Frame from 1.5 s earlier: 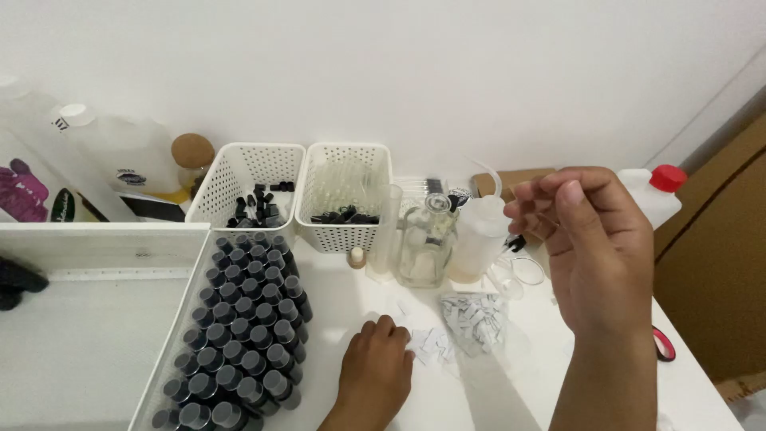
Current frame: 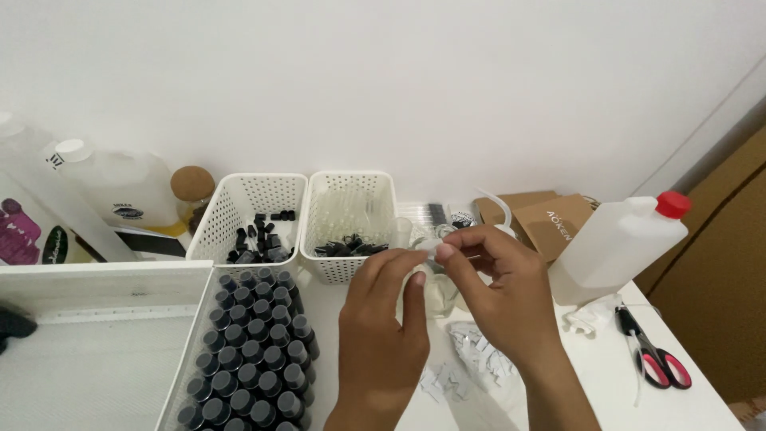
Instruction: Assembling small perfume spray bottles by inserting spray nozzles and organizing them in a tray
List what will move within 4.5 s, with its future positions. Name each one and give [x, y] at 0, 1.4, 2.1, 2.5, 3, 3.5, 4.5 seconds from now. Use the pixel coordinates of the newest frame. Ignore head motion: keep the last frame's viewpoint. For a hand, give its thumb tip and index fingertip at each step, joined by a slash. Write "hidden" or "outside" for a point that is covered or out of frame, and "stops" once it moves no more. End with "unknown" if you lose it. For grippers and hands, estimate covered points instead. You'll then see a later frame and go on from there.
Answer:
right hand: [443, 248]/[443, 252] [435, 262]/[431, 257] stops

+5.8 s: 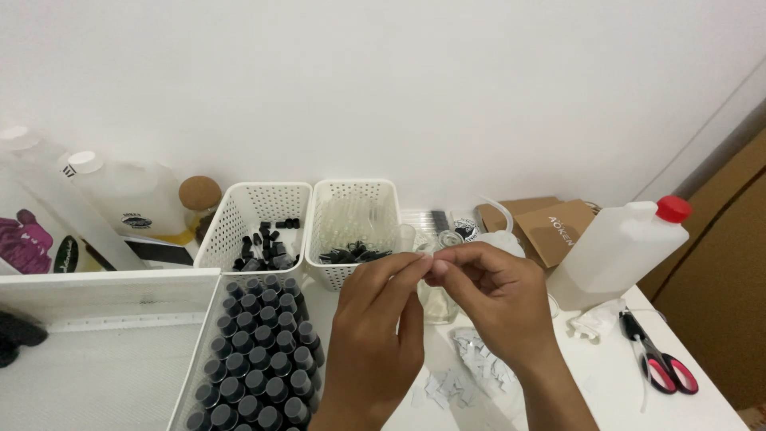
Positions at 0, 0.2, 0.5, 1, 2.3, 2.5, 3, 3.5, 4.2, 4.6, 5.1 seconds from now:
clear sticker label with white logo: [431, 257] [432, 257] [430, 258] [430, 258] [401, 275] [378, 266] [380, 265] [400, 274] [429, 280] [434, 279] [428, 290]
white label backing paper: hidden hidden hidden hidden [426, 275] [424, 318] [422, 350] [419, 398] stops
left hand: [408, 282]/[429, 259] [408, 283]/[430, 260] [406, 282]/[428, 260] [406, 282]/[426, 259] [387, 271]/[389, 276] [363, 261]/[369, 267] [367, 260]/[372, 264] [396, 274]/[393, 272] [424, 315]/[428, 293] [426, 319]/[432, 297] [414, 284]/[409, 291]
right hand: [437, 267]/[434, 264] [439, 267]/[435, 264] [438, 268]/[432, 266] [436, 269]/[433, 265] [442, 275]/[445, 281] [449, 315]/[437, 320] [440, 337]/[434, 355] [422, 280]/[417, 287] [436, 278]/[434, 295] [447, 270]/[443, 285] [443, 290]/[444, 296]

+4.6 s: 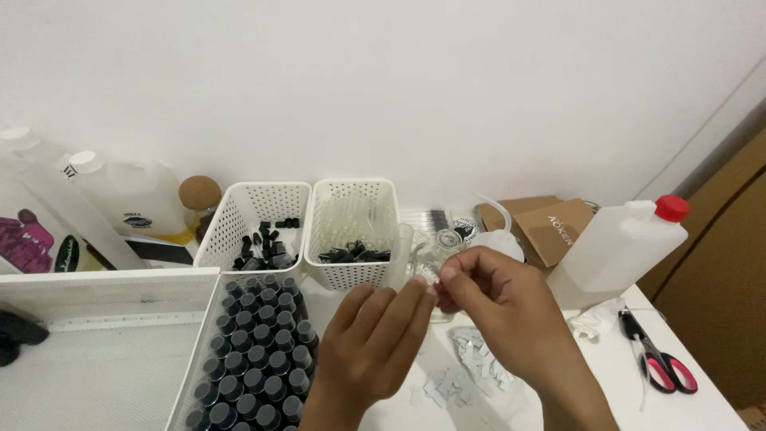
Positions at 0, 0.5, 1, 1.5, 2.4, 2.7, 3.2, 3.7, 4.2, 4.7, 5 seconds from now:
clear sticker label with white logo: [431, 278] [425, 289] [431, 273] [425, 284] [455, 261] [449, 263] [417, 236] [431, 225] [424, 252] [418, 275] [421, 273]
black spray bottle with clear cap: hidden hidden hidden hidden hidden [342, 296] [381, 264] [374, 227] [384, 241] [418, 249] [422, 250]
left hand: [423, 318]/[429, 296] [410, 283]/[406, 290] [390, 275]/[389, 289] [410, 280]/[408, 292] [290, 331]/[293, 339] [333, 294]/[333, 283] [350, 239]/[331, 226] [402, 260]/[389, 242] [365, 255]/[400, 250] [396, 277]/[426, 236] [407, 279]/[426, 235]
right hand: [445, 270]/[441, 284] [440, 289]/[441, 295] [450, 274]/[444, 268] [438, 280]/[439, 282] [478, 269]/[471, 264] [468, 267]/[463, 265] [409, 289]/[439, 246] [439, 242]/[437, 231] [444, 253]/[431, 259] [436, 267]/[433, 279] [438, 266]/[437, 279]

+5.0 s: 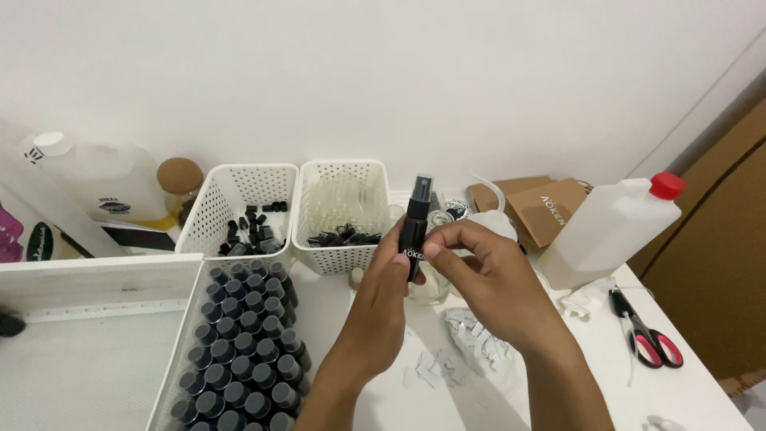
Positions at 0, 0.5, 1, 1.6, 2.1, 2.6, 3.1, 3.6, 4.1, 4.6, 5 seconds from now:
clear sticker label with white logo: [413, 253] [413, 254] [412, 254] [398, 245] [424, 264] [428, 265] [421, 263] [414, 262] hidden hidden hidden
black spray bottle with clear cap: [414, 229] [417, 229] [417, 227] [394, 219] [424, 231] [422, 230] [416, 228] [415, 229] [418, 229] [296, 208] outside
left hand: [398, 259]/[418, 213] [406, 255]/[422, 212] [405, 253]/[427, 218] [387, 247]/[409, 224] [419, 265]/[443, 233] [416, 250]/[445, 228] [405, 246]/[433, 227] [398, 250]/[416, 221] [414, 252]/[434, 222] [303, 248]/[312, 210] [21, 286]/outside
right hand: [430, 245]/[429, 259] [429, 246]/[427, 258] [429, 246]/[427, 258] [436, 238]/[435, 222] [443, 246]/[443, 253] [441, 248]/[437, 250] [421, 249]/[428, 250] [431, 242]/[432, 256] [435, 248]/[438, 255] [457, 239]/[436, 224] [519, 217]/[496, 209]

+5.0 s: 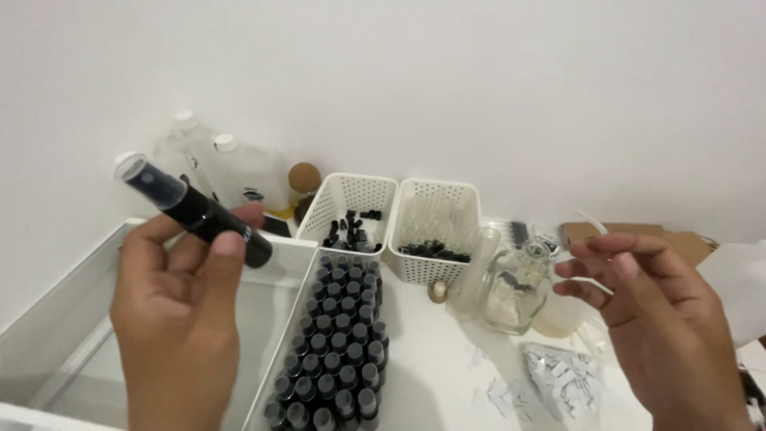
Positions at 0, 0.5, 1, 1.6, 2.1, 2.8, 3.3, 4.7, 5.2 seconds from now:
black spray bottle with clear cap: [197, 212] [142, 263] hidden hidden [152, 275] stops
black spray bottle with clear cap: [170, 267] [170, 267] [170, 267] [176, 273] [210, 302] [175, 274] [176, 268] stops
left hand: [235, 240]/[210, 219] [161, 276]/[142, 257] [152, 286]/[139, 267] [164, 276]/[144, 285] [196, 311]/[215, 290] [156, 262]/[165, 256] [165, 223]/[161, 215] [470, 398]/[473, 397] [479, 388]/[489, 389]
right hand: [623, 259]/[598, 247] [652, 248]/[630, 237] [650, 248]/[628, 236] [653, 249]/[633, 242] [637, 256]/[621, 246] [647, 253]/[626, 243] [634, 256]/[617, 250] [656, 265]/[631, 254] [626, 267]/[601, 256]

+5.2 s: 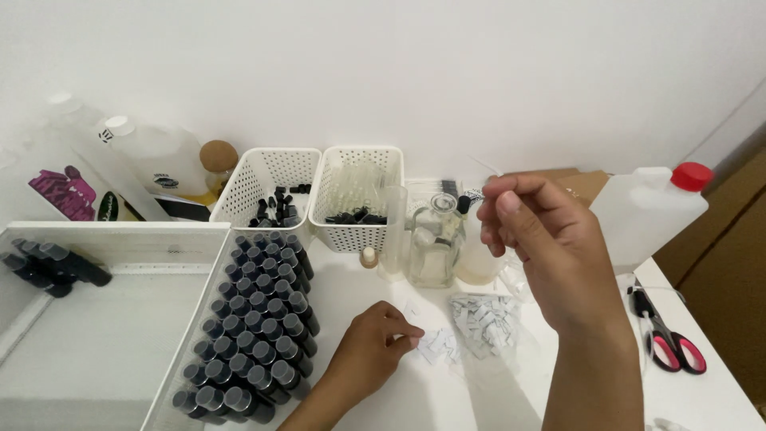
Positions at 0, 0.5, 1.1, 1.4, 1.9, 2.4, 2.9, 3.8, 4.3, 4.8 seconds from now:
small sticker label on white backing: [421, 336] [417, 322] [398, 236] [402, 222] [391, 215] [387, 213] [394, 208] [403, 206] [402, 211] [398, 211]
left hand: [414, 338]/[424, 337] [418, 316]/[410, 315] [392, 226]/[392, 222] [387, 223]/[383, 205] [388, 221]/[386, 222] [382, 222]/[386, 214] [380, 224]/[391, 208] stops
right hand: [507, 200]/[488, 194] [496, 199]/[480, 194] [406, 239]/[405, 244] [413, 224]/[415, 232] [399, 219]/[396, 218] [391, 220]/[388, 217] [400, 218]/[397, 215] [410, 211]/[411, 211] [411, 216]/[410, 217] [410, 218]/[407, 216]

